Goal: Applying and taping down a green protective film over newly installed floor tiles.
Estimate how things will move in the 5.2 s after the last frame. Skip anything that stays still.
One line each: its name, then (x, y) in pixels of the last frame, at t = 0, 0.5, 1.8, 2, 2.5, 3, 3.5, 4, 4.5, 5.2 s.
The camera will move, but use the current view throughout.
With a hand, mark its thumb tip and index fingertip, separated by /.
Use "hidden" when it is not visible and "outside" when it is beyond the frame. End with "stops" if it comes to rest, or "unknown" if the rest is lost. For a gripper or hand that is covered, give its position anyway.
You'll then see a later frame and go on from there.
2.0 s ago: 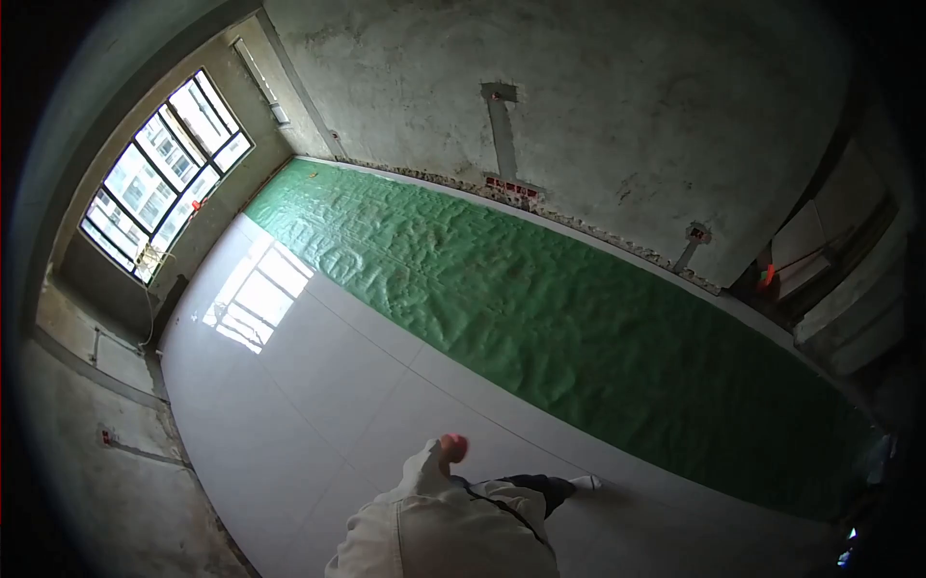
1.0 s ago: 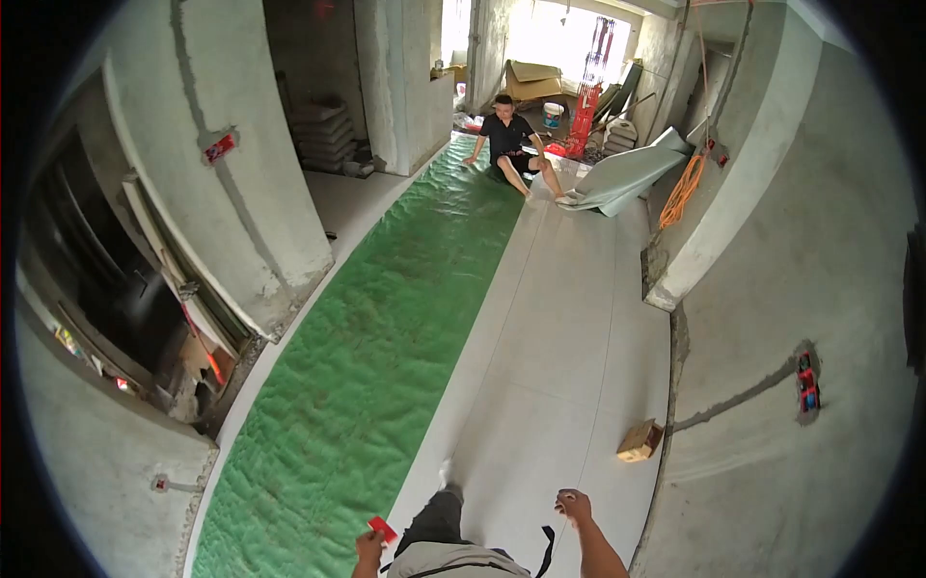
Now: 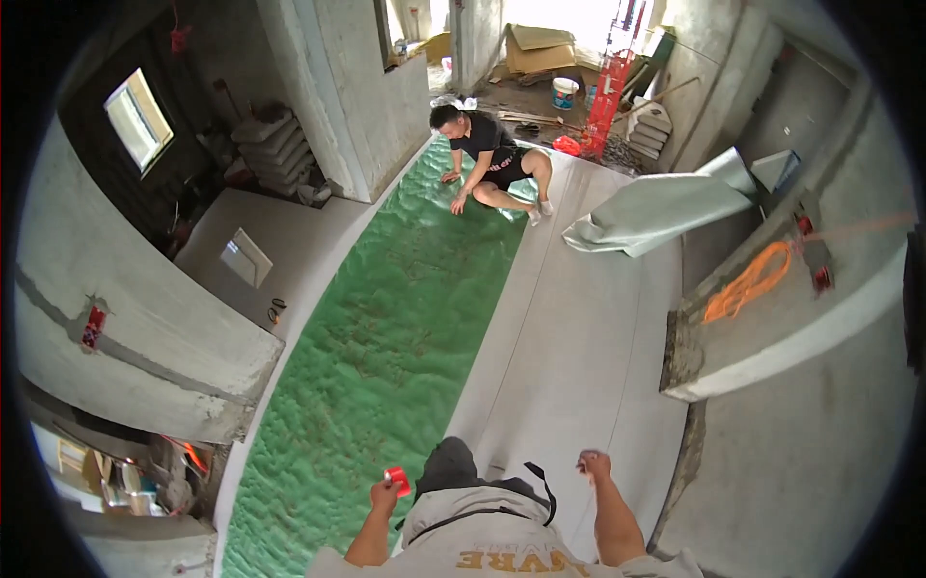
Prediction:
red tape roll: (398, 481) (422, 390) (440, 290) (414, 266) (400, 190) (388, 181) (414, 137) (454, 90) (496, 75) (547, 101)
left hand: (400, 483)/(395, 484) (424, 389)/(419, 394) (442, 285)/(439, 295) (415, 261)/(413, 269) (399, 187)/(399, 193) (390, 176)/(391, 180) (415, 134)/(413, 138) (454, 91)/(453, 93) (495, 76)/(493, 79) (545, 101)/(547, 104)
right hand: (579, 455)/(577, 456) (594, 388)/(592, 390) (540, 249)/(541, 254) (531, 234)/(532, 240) (509, 221)/(509, 227) (486, 142)/(485, 147) (498, 156)/(497, 158) (463, 137)/(460, 138) (526, 102)/(525, 104) (478, 104)/(477, 105)

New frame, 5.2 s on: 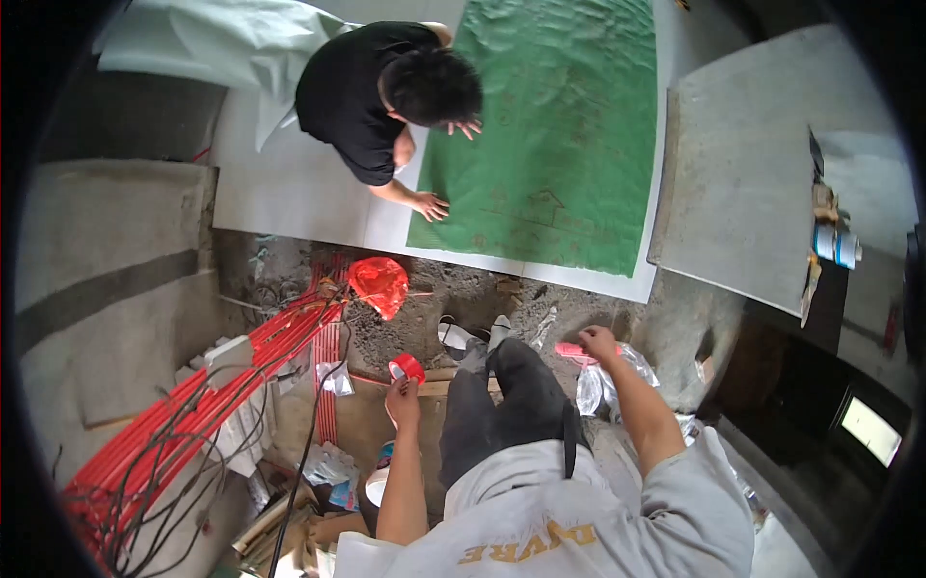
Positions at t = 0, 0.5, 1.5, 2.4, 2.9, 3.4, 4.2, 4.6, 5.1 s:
red tape roll: (407, 371) (490, 339) (559, 365) (543, 342) stops
green protective film: (550, 130) (550, 130) (550, 130) (550, 130) (519, 146) (519, 150) (534, 154) (524, 153) (522, 155)
left hand: (412, 379)/(406, 377) (481, 358)/(476, 351) (447, 299)/(446, 297) (436, 269)/(447, 255) (435, 268)/(434, 256) (362, 241)/(365, 250) (369, 246)/(365, 256) (361, 253)/(357, 260) (370, 254)/(365, 264)
right hand: (577, 333)/(578, 335) (520, 359)/(514, 364) (548, 374)/(553, 375) (584, 291)/(577, 296) (600, 278)/(597, 285) stops

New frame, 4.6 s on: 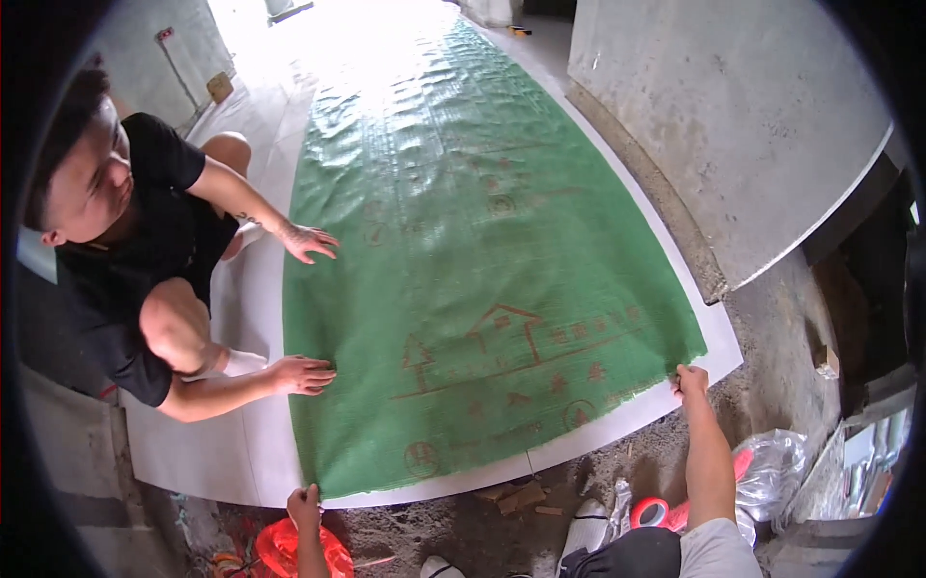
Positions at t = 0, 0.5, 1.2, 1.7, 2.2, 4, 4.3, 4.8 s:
green protective film: (463, 246) (462, 248) (467, 255) (483, 274) (478, 274) (488, 354) (478, 366) (487, 377)

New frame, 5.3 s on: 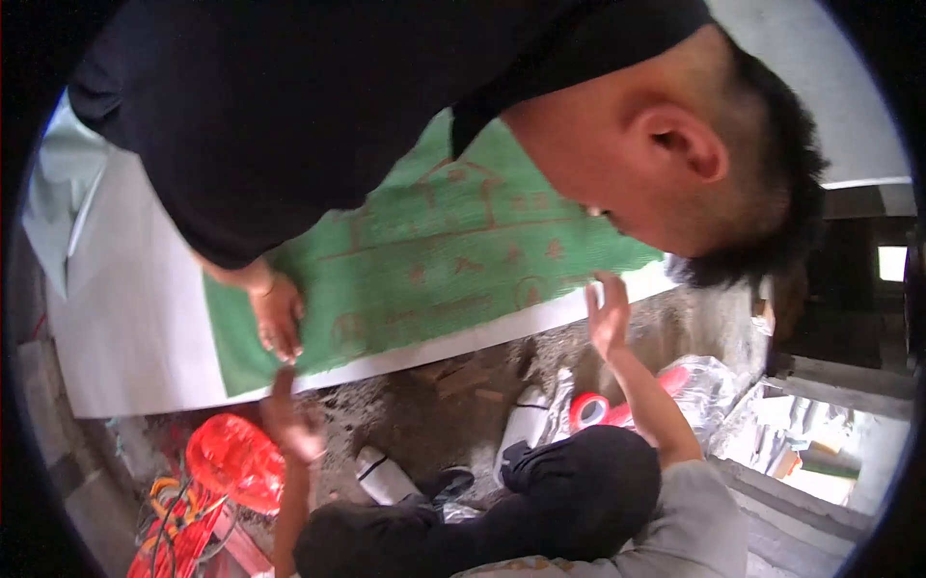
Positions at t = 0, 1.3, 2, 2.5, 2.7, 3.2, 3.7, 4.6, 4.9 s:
red tape roll: (589, 413) (589, 413) (589, 413) (589, 413) (589, 413) (589, 413) (589, 413) (566, 390) (460, 363)
left hand: (303, 401)/(288, 375) (384, 389)/(373, 345) (428, 406)/(429, 363) (469, 376)/(444, 331) (390, 385)/(352, 350) (332, 392)/(285, 365) (179, 419)/(162, 410) (347, 410)/(353, 396) (442, 400)/(427, 358)
right hand: (584, 288)/(593, 274) (648, 313)/(668, 317) (643, 297)/(647, 295) (611, 296)/(617, 264) (548, 301)/(549, 266) (478, 345)/(471, 312) (532, 339)/(530, 325) (565, 416)/(571, 404) (477, 395)/(481, 375)

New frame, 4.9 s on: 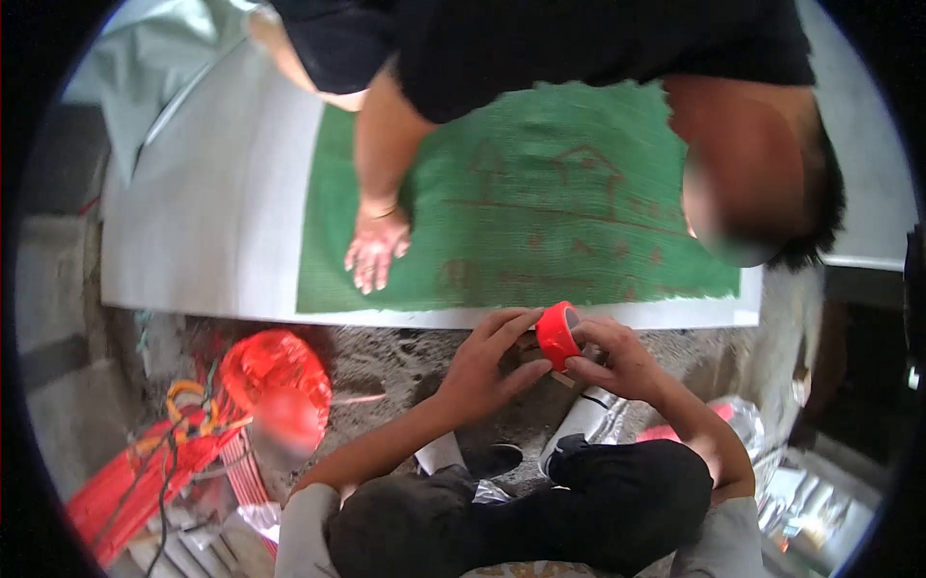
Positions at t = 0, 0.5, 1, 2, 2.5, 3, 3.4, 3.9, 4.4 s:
red tape roll: (560, 335) (510, 332) (513, 337) (516, 347) (503, 350) (506, 338) (554, 349) (555, 387) (554, 401)
left hand: (540, 365)/(538, 320) (498, 354)/(486, 334) (496, 358)/(487, 350) (492, 355)/(491, 347) (478, 348)/(471, 347) (449, 343)/(441, 341) (394, 355)/(390, 355) (403, 386)/(399, 385) (360, 397)/(354, 393)
right hand: (570, 369)/(577, 351) (518, 364)/(523, 346) (519, 369)/(520, 353) (515, 367)/(520, 354) (512, 372)/(512, 353) (512, 369)/(519, 345) (551, 370)/(562, 348) (556, 418)/(563, 398) (556, 431)/(565, 418)

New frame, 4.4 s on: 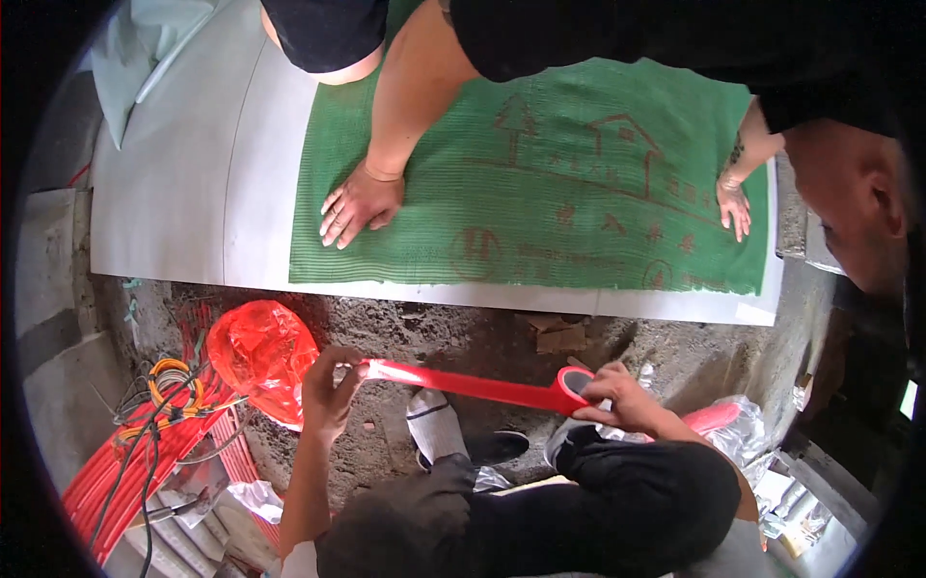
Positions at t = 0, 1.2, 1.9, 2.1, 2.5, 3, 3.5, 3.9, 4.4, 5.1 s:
red tape roll: (576, 390) (349, 319) (371, 362) (391, 359) (367, 368) (568, 311) (518, 292) (502, 289) stops
left hand: (356, 374)/(350, 369) (231, 571)/(199, 513) (113, 499)/(101, 484) (175, 554)/(150, 542) outside (272, 296)/(271, 294) (280, 267)/(283, 263) (287, 266)/(281, 264) stops
right hand: (572, 420)/(583, 406) (473, 346)/(467, 302) (575, 353)/(580, 331) (497, 365)/(485, 332) (385, 391)/(360, 335) (566, 342)/(560, 293) (526, 307)/(518, 264) (500, 308)/(496, 265) (496, 306)/(491, 262) (493, 310)/(488, 268)

